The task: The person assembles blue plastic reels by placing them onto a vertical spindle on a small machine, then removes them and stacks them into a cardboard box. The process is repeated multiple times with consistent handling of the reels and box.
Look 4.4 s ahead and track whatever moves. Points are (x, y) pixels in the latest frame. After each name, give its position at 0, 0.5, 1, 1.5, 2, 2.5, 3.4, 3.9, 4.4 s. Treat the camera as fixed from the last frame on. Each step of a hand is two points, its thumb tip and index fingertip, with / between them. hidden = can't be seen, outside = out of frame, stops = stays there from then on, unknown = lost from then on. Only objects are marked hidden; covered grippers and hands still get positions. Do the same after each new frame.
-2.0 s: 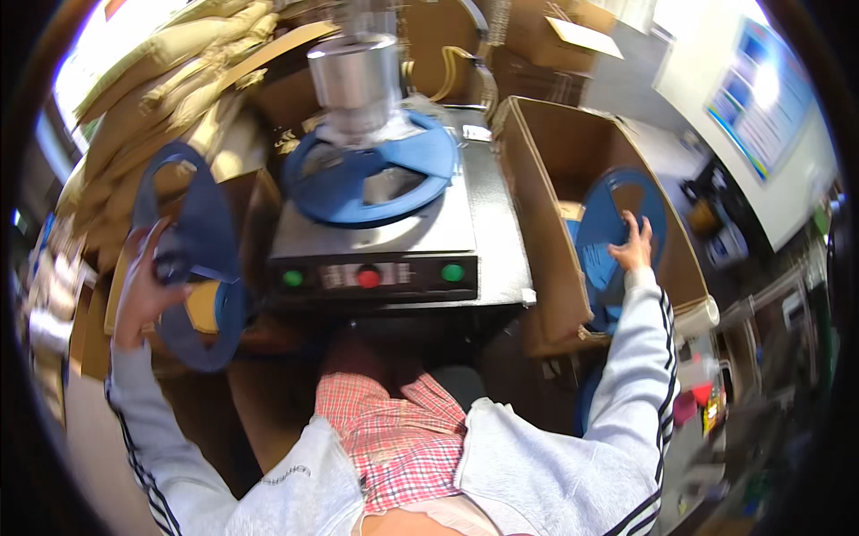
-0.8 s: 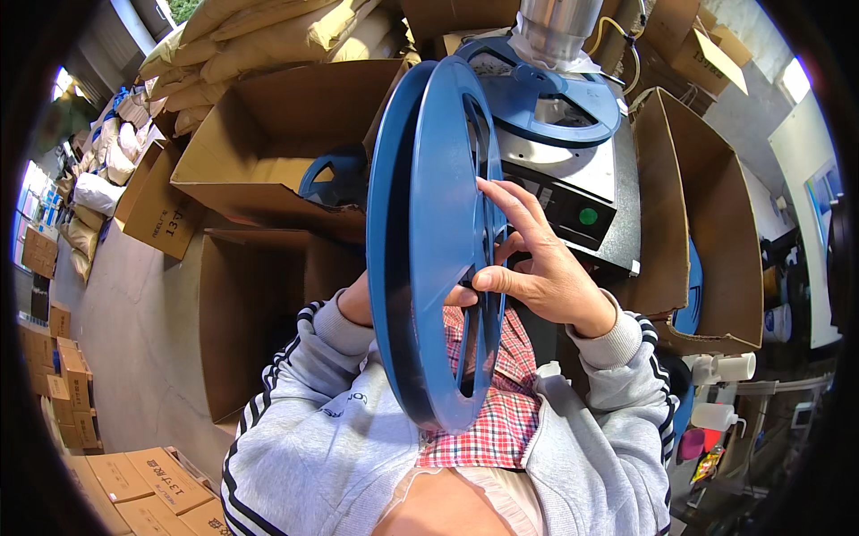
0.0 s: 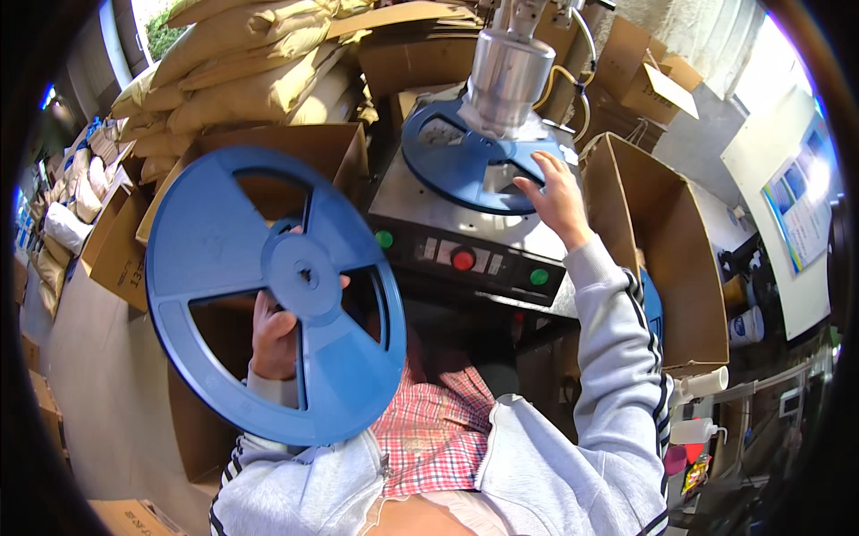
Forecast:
blue plastic reel: (289, 288) (254, 297) (244, 286) (249, 233) (406, 258) (476, 201) (481, 161) (484, 175) (484, 175)
blue plastic reel: (483, 157) (478, 152) (600, 308) (633, 444) (649, 424) stops
left hand: (290, 317)/(305, 237) (246, 324)/(257, 252) (296, 336)/(309, 281) (418, 388)/(413, 350) (432, 341)/(461, 239) (465, 221)/(481, 167) (473, 155)/(474, 147) (415, 151)/(416, 125) (350, 239)/(330, 203)
right hand: (515, 180)/(534, 154) (500, 167)/(506, 136) (587, 348)/(616, 309) (621, 453)/(639, 457) (569, 376)/(572, 349) (522, 218)/(498, 205) (519, 180)/(506, 158) (547, 196)/(551, 172) (521, 299)/(562, 269)

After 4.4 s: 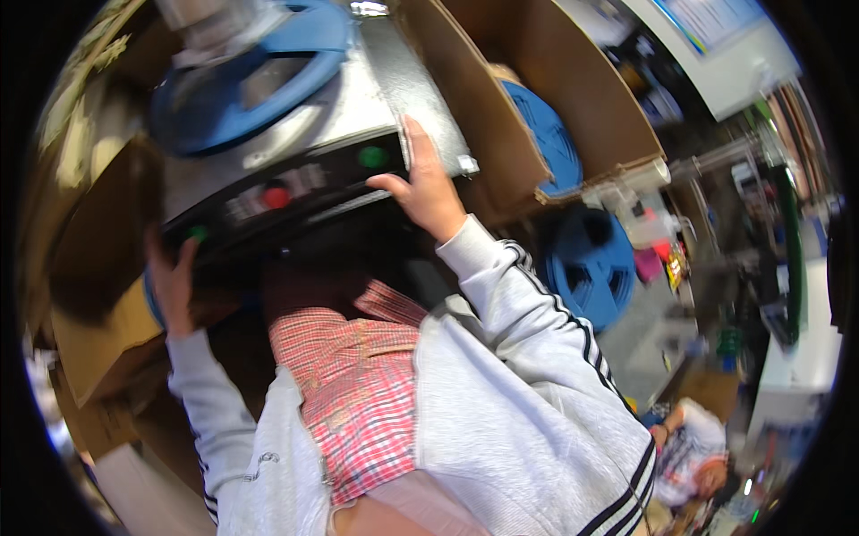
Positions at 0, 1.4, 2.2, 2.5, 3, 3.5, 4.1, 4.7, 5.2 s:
stack of blue plastic reels: (585, 268) (585, 275) (522, 300) (202, 323) (183, 496) (187, 475) (182, 474) (182, 473) (161, 454)
left hand: (186, 243)/(153, 227) (275, 306)/(275, 292) (297, 326)/(293, 313) (182, 407)/(182, 401) (155, 497)/(142, 475) (266, 439)/(258, 440) (182, 426)/(183, 416) (191, 442)/(192, 440) (200, 456)/(191, 456)
right hand: (374, 184)/(404, 124) (536, 296)/(548, 291) (629, 339)/(601, 337) (367, 297)/(340, 330) (117, 450)/(129, 460) (137, 429)/(141, 429) (165, 426)/(166, 423) (181, 409)/(185, 412) (188, 400)/(190, 403)

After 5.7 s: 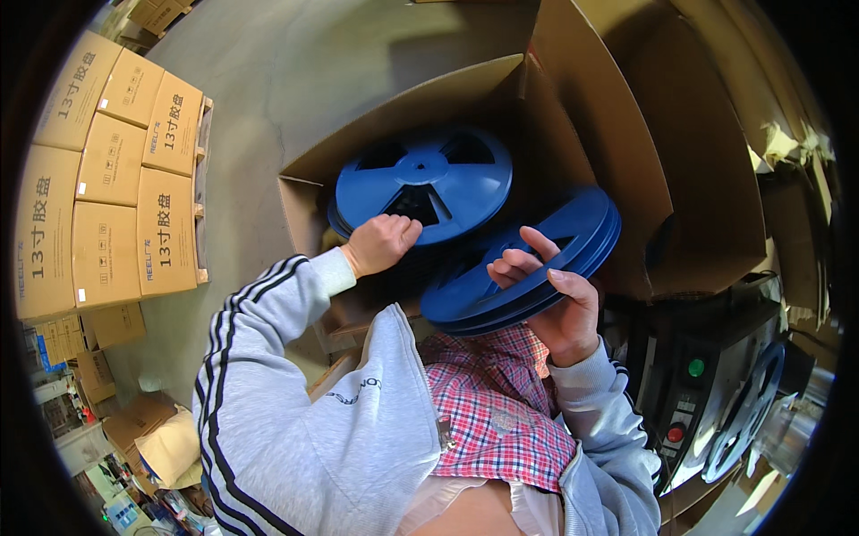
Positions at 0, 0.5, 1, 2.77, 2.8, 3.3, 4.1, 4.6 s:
stack of blue plastic reels: (523, 265) (505, 271) (483, 256) (446, 244) (451, 244) (443, 249) (443, 260) (440, 265)
left hand: (409, 237)/(414, 228) (397, 197)/(402, 177) (418, 207)/(415, 176) (472, 176)/(474, 164) (473, 176)/(474, 165) (473, 183)/(470, 173) (481, 245)/(480, 236) (493, 255)/(486, 258)
right hand: (554, 276)/(524, 229) (552, 271)/(527, 230) (548, 267)/(522, 233) (490, 268)/(502, 261) (490, 272)/(502, 262) stops

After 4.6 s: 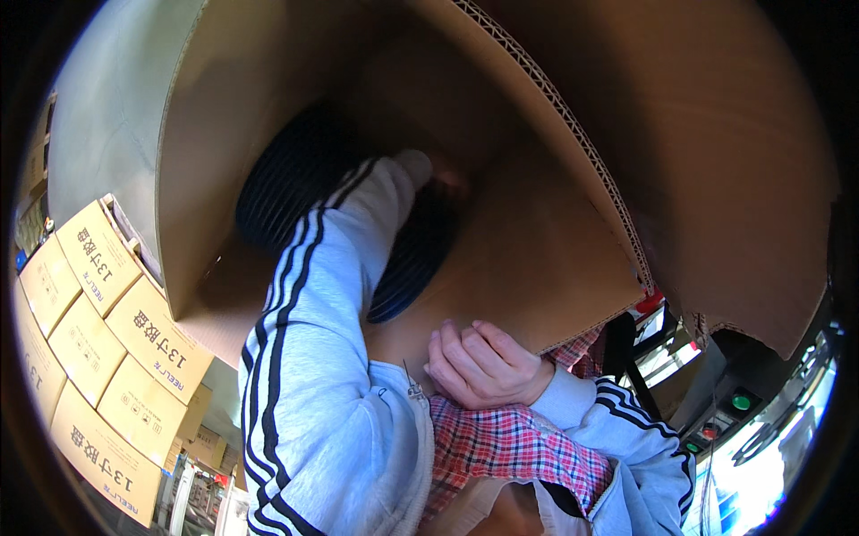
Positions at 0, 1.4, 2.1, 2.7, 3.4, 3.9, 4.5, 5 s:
blue plastic reel: (794, 420) (794, 420) (794, 420) (794, 420) (794, 420) (794, 420) hidden (403, 421)
stack of blue plastic reels: (396, 234) (321, 262) stops
large open cardboard box: (409, 201) (335, 232) (319, 269) (329, 267) (344, 258) stops
left hand: (455, 188)/(451, 188) (202, 281)/(170, 278) (209, 272)/(170, 270) (209, 271)/(170, 269) (206, 317)/(177, 325) (627, 449)/(653, 459) outside (317, 423)/(303, 328)
right hand: (438, 358)/(444, 337) (426, 318)/(410, 275) (458, 249)/(443, 238) (469, 240)/(450, 232) (559, 443)/(559, 431) (761, 417)/(780, 414) unknown

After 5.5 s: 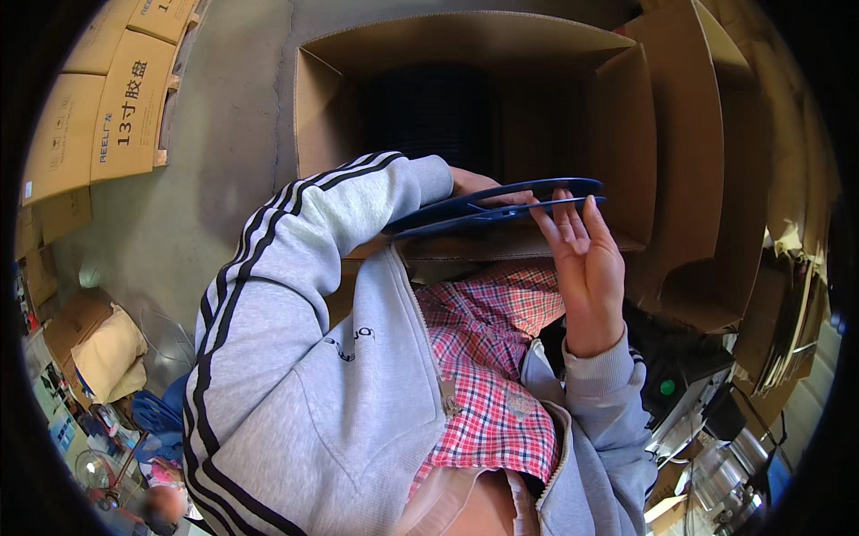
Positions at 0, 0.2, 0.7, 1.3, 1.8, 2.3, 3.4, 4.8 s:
blue plastic reel: (494, 208) (491, 221) (434, 203) hidden hidden hidden hidden hidden
large open cardboard box: (472, 137) (472, 137) (472, 137) (472, 137) (472, 137) (472, 139) (466, 139) (475, 155)
left hand: (537, 195)/(523, 200) (515, 201)/(505, 212) (497, 172)/(491, 172) (481, 211)/(496, 209) (344, 40)/(312, 11) (317, 94)/(294, 70) (318, 100)/(297, 76) (307, 97)/(280, 74)
right hand: (593, 203)/(582, 193) (574, 213)/(568, 207) (562, 242)/(553, 228) (592, 300)/(584, 290) (548, 252)/(545, 231) (445, 104)/(475, 76) (498, 232)/(485, 223) (501, 224)/(480, 218)

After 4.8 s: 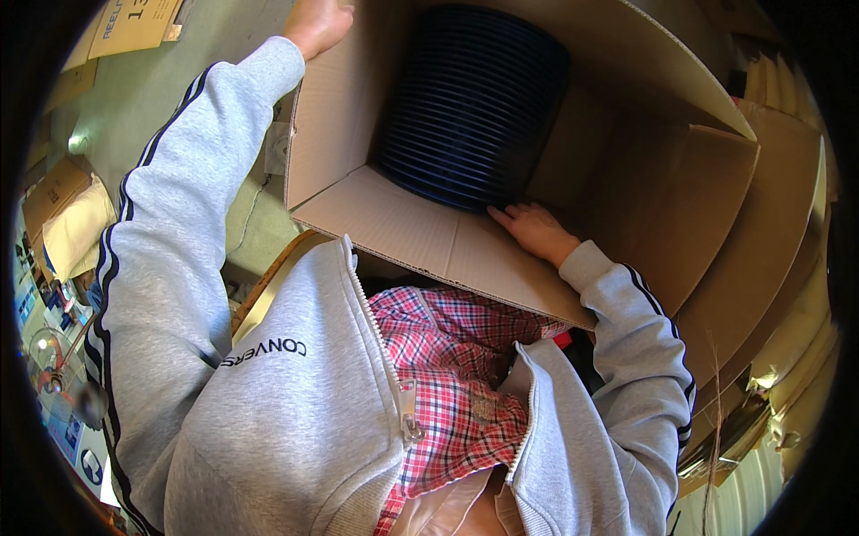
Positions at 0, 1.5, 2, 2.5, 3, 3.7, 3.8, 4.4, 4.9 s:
right hand: (512, 225)/(491, 208) (511, 223)/(491, 205) (521, 225)/(497, 195) (523, 223)/(500, 186) (525, 221)/(503, 181) (522, 210)/(510, 171) (523, 208)/(510, 170) (519, 196)/(514, 158) (519, 194)/(517, 155)

